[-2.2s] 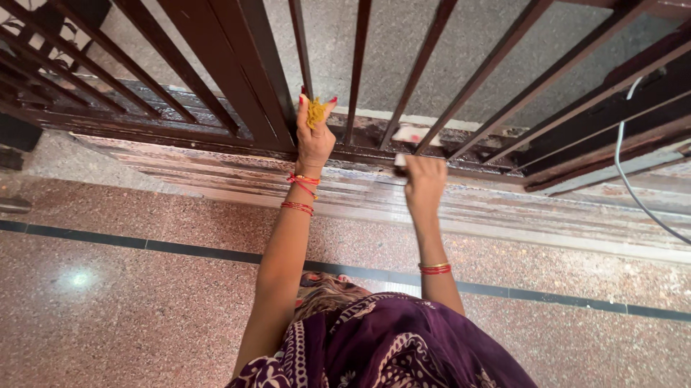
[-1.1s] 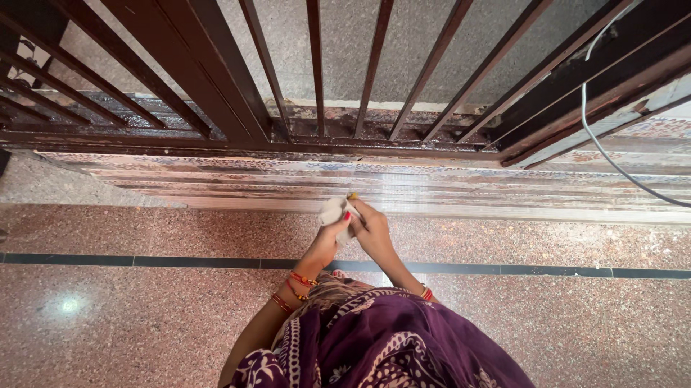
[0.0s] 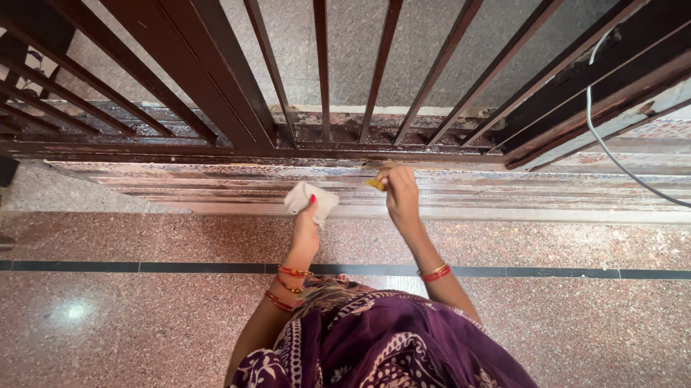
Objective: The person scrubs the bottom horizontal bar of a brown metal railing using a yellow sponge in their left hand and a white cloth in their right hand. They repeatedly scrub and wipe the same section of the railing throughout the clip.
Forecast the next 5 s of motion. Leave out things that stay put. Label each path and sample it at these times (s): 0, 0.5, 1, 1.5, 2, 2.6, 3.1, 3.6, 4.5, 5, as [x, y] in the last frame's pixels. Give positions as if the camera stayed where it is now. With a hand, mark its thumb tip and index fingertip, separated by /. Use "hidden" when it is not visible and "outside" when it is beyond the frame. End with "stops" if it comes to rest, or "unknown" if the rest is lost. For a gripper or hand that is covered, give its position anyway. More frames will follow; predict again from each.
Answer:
yellow sponge: [377, 183] [374, 157] [370, 127] [377, 125] [376, 127] [376, 127] [375, 127] [379, 130] hidden hidden
white cloth: [310, 200] [299, 201] [297, 196] [290, 188] [191, 111] [247, 34] [277, 49] [288, 84] [298, 121] [288, 86]
left hand: [316, 199]/[320, 194] [301, 198]/[303, 189] [292, 189]/[292, 176] [285, 180]/[283, 165] [213, 93]/[166, 87] outside [269, 82]/[274, 54] unknown
right hand: [383, 177]/[378, 178] [363, 143]/[366, 123] [379, 140]/[372, 128] [374, 146]/[368, 124] [368, 145]/[363, 128] stops

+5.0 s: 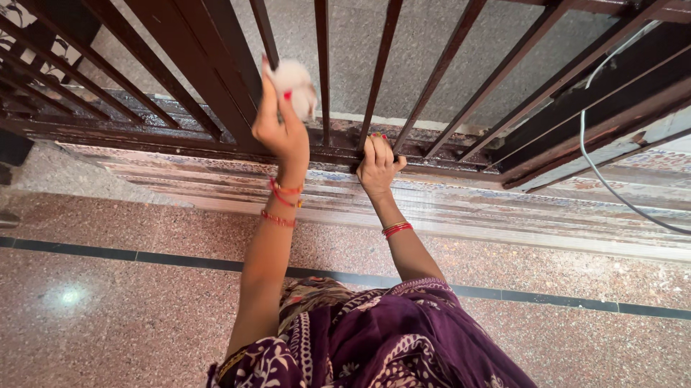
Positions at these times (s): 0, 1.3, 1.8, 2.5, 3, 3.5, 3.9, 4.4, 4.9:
yellow sponge: hidden [377, 137] [376, 140] [376, 143] [373, 144] [372, 143] [368, 142] [374, 143] [362, 142]
white cloth: [294, 86] [164, 136] [190, 19] [202, 67] [185, 40] [206, 79] [219, 103] outside [187, 94]
left hand: [279, 94]/[262, 68] [180, 146]/[154, 124] [198, 19]/outside [247, 88]/[248, 60] [241, 74]/[232, 61] unknown

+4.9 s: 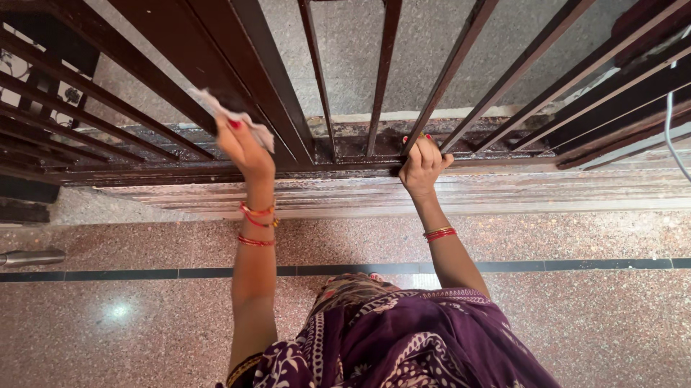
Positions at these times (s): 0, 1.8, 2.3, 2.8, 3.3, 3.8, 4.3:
yellow sponge: [409, 140] [412, 140] [415, 139] [417, 137] [420, 135] [422, 133] [425, 131]
white cloth: [240, 119] hidden hidden [361, 39] [344, 131] [339, 105] [333, 75]

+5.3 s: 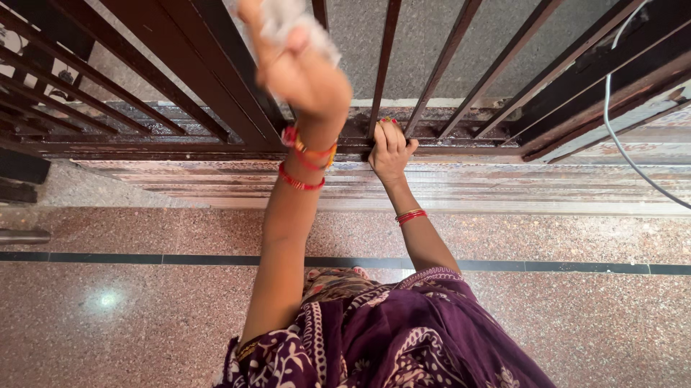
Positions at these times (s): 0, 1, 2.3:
white cloth: [294, 26] [331, 23] [337, 24]
left hand: [291, 37]/outside [331, 33]/[321, 1] [319, 54]/[304, 12]

